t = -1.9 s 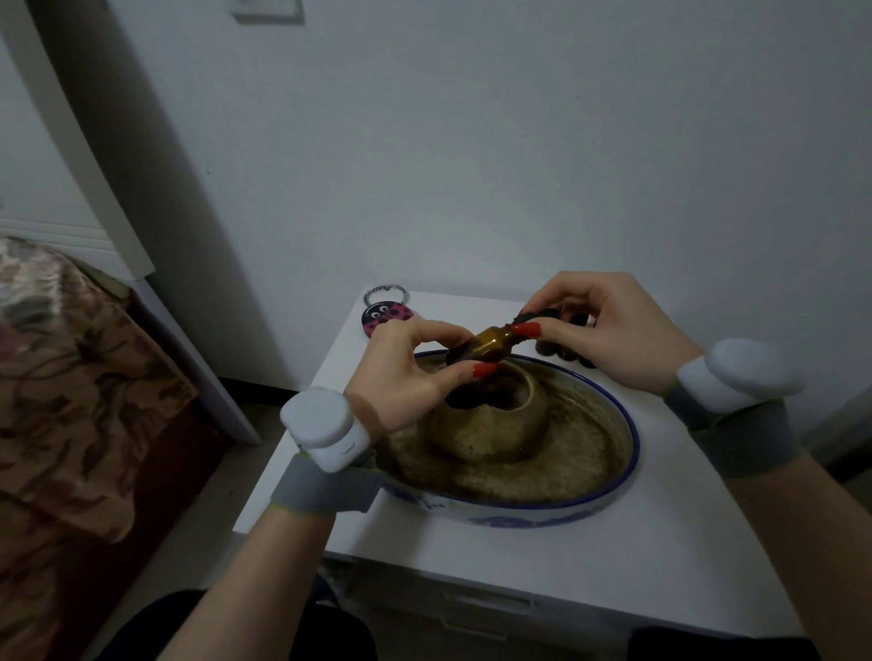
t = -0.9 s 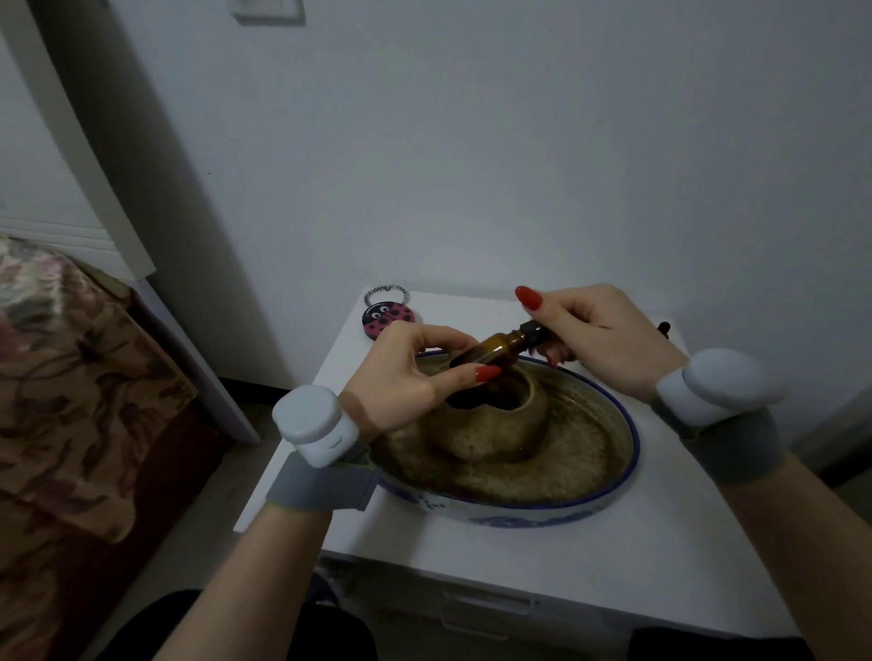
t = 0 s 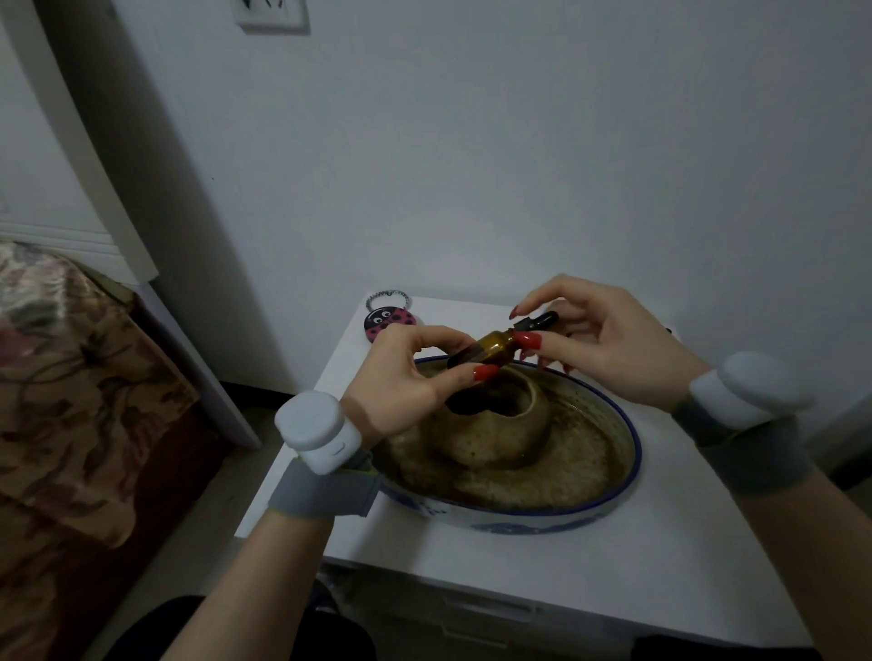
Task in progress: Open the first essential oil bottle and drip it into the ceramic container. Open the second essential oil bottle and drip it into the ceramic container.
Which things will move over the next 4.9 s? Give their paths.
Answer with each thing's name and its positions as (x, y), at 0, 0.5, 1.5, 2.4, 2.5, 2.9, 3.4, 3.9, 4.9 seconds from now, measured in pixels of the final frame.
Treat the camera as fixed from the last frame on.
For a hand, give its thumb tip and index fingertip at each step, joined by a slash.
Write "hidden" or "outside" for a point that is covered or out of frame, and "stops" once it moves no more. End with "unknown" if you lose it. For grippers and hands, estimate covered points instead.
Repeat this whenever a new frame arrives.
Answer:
amber glass oil bottle: (484, 353) (484, 354) (488, 354) (520, 350) (523, 350) (512, 320) (508, 305) (499, 329) (501, 330)
black dropper cap with glass pipette: (534, 326) (528, 334) (534, 326) (540, 312) (541, 311) (506, 278) (497, 274) (495, 306) (493, 303)
left hand: (487, 363)/(491, 348) (488, 363)/(491, 351) (489, 366)/(492, 355) (537, 345)/(525, 317) (541, 344)/(525, 319) (514, 307)/(506, 295) (502, 302)/(492, 292) (497, 330)/(492, 320) (521, 301)/(512, 254)
right hand: (520, 330)/(514, 317) (529, 314)/(520, 334) (520, 330)/(514, 320) (528, 318)/(527, 305) (531, 317)/(528, 305) (572, 296)/(564, 282) (635, 291)/(616, 300) (652, 278)/(627, 286) (623, 307)/(603, 322)

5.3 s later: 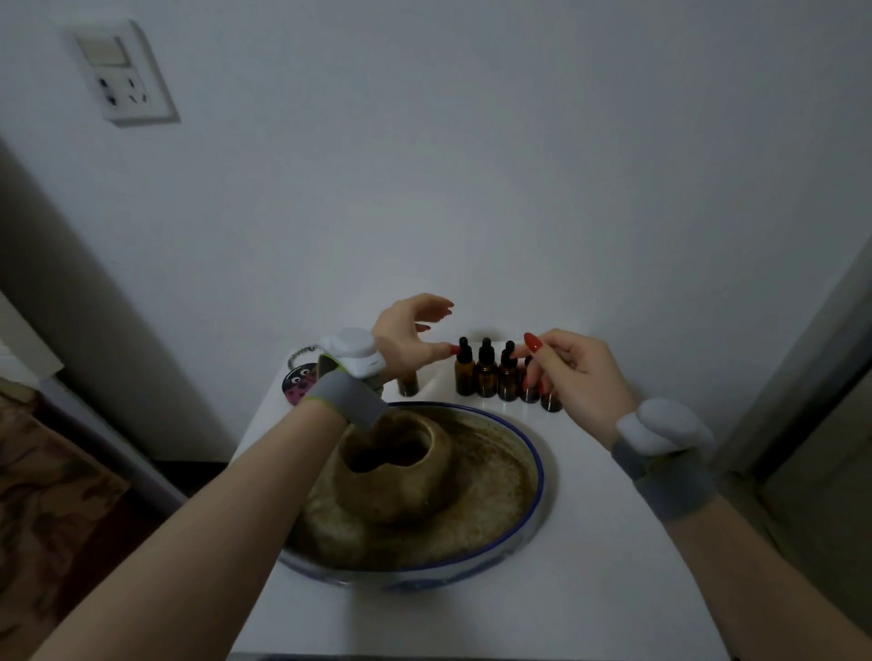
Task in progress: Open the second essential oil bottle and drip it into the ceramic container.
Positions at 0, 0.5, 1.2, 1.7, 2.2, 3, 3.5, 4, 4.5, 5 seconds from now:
amber glass oil bottle: (465, 377) (466, 376) (466, 377) (463, 364) (439, 354) (387, 407) (395, 417) (392, 423) (393, 426) (387, 430)
black dropper cap with glass pipette: (465, 350) (465, 348) (463, 351) (455, 336) (428, 321) (387, 378) (400, 376) (396, 377) (399, 380) (395, 388)
left hand: (458, 343)/(451, 302) (464, 383)/(463, 352) (467, 374)/(458, 365) (472, 365)/(454, 356) (448, 353)/(426, 334) (396, 417)/(395, 385) (412, 434)/(399, 386) (405, 443)/(397, 399) (401, 449)/(405, 411) (391, 454)/(402, 414)
right hand: (530, 334)/(512, 353) (545, 330)/(526, 350) (547, 328)/(530, 343) (531, 332)/(516, 347) (483, 363)/(469, 371) (378, 395)/(381, 371) (377, 386)/(392, 375) (372, 387)/(390, 380) (371, 390)/(391, 386) (385, 403)/(378, 389)

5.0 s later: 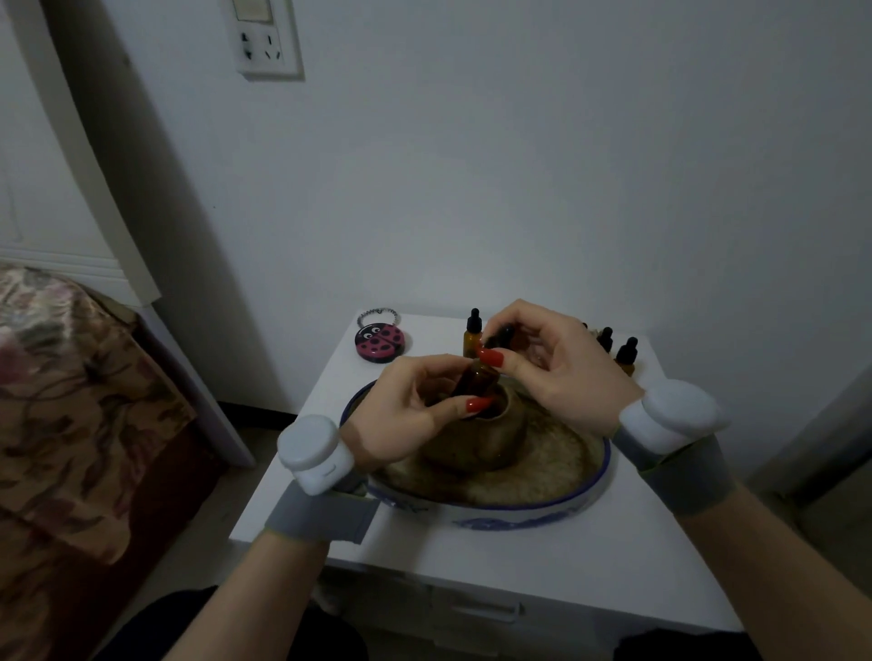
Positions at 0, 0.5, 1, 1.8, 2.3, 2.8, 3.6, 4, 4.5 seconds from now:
left hand: (483, 400)/(494, 367) (482, 403)/(484, 369) (481, 397)/(484, 361) (488, 393)/(486, 357) (488, 389)/(483, 353) (487, 389)/(483, 352) (488, 386)/(481, 345) stops
right hand: (485, 352)/(479, 340) (490, 357)/(485, 348) (487, 351)/(482, 341) (492, 346)/(480, 318) (500, 317)/(496, 308) (506, 313)/(502, 307) stops

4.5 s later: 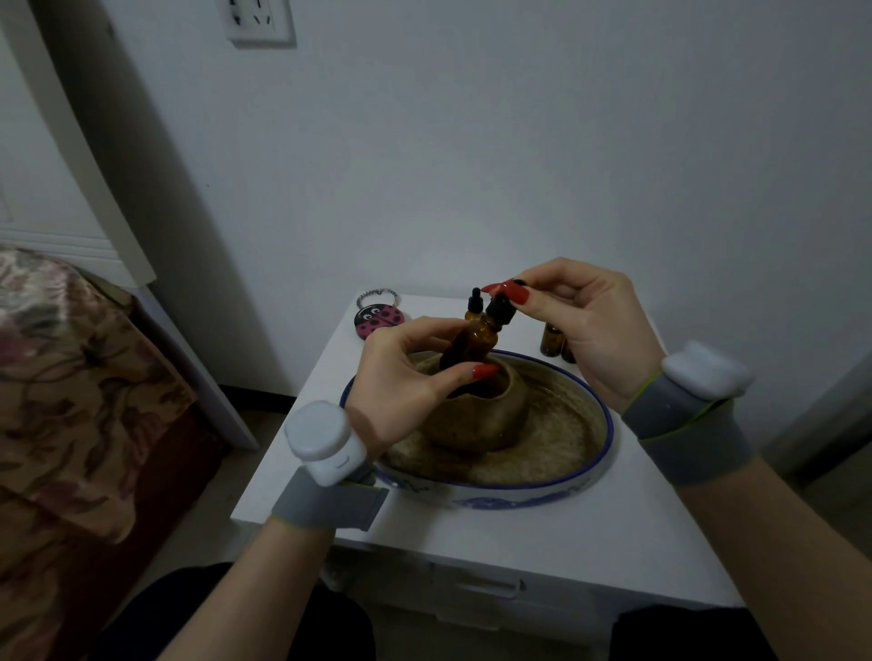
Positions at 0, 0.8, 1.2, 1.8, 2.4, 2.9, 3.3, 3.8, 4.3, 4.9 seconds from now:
amber glass oil bottle: (470, 345) (471, 345) (465, 354) (455, 340) (437, 312) (433, 313) stops
black dropper cap with glass pipette: (503, 307) (509, 299) (533, 281) (554, 293) (541, 327) (538, 325) (539, 322) (541, 315) stops
left hand: (487, 363)/(477, 320) (485, 365)/(479, 324) (476, 374)/(469, 332) (468, 360)/(461, 323) (458, 326)/(442, 287) (451, 332)/(434, 295) stops
right hand: (509, 290)/(507, 286) (517, 283)/(513, 275) (542, 264)/(538, 258) (563, 276)/(553, 266) (545, 309)/(538, 303) (542, 307)/(535, 303) (542, 304)/(535, 299) (547, 297)/(542, 289) stops

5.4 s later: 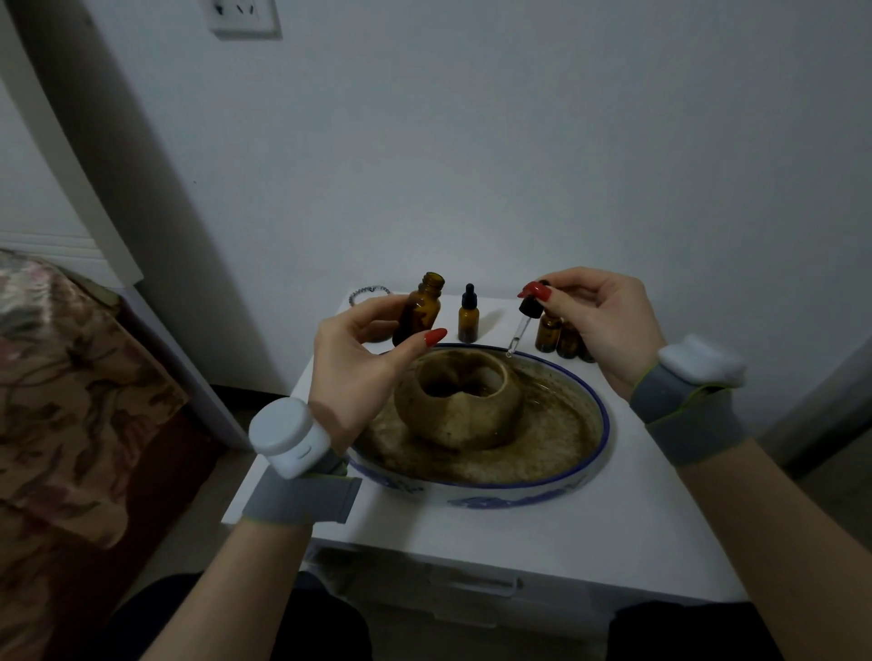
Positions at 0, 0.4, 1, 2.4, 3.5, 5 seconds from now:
amber glass oil bottle: (418, 311) (416, 310) (415, 310) (409, 306) (403, 307) (399, 304)
black dropper cap with glass pipette: (531, 305) (524, 302) (524, 302) (507, 300) (493, 301) (475, 302)
left hand: (438, 331)/(422, 293) (435, 330)/(418, 295) (432, 330)/(415, 295) (425, 325)/(409, 291) (420, 324)/(403, 292) (417, 324)/(400, 291)
right hand: (538, 287)/(535, 280) (528, 283)/(525, 282) (528, 284)/(525, 283) (510, 283)/(507, 278) (495, 287)/(494, 281) (482, 288)/(480, 280)

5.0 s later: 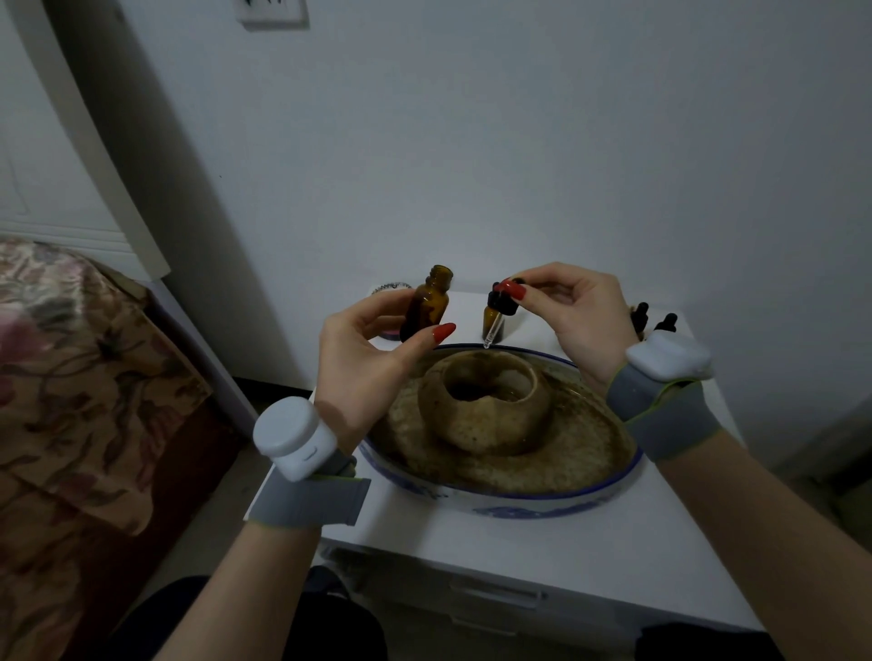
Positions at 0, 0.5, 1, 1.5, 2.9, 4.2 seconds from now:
black dropper cap with glass pipette: (505, 303) (504, 302) (501, 299) (492, 300) (487, 303) (474, 310)
right hand: (513, 287)/(511, 280) (510, 289)/(509, 279) (510, 287)/(508, 279) (497, 286)/(495, 279) (493, 291)/(489, 282) (482, 297)/(476, 287)

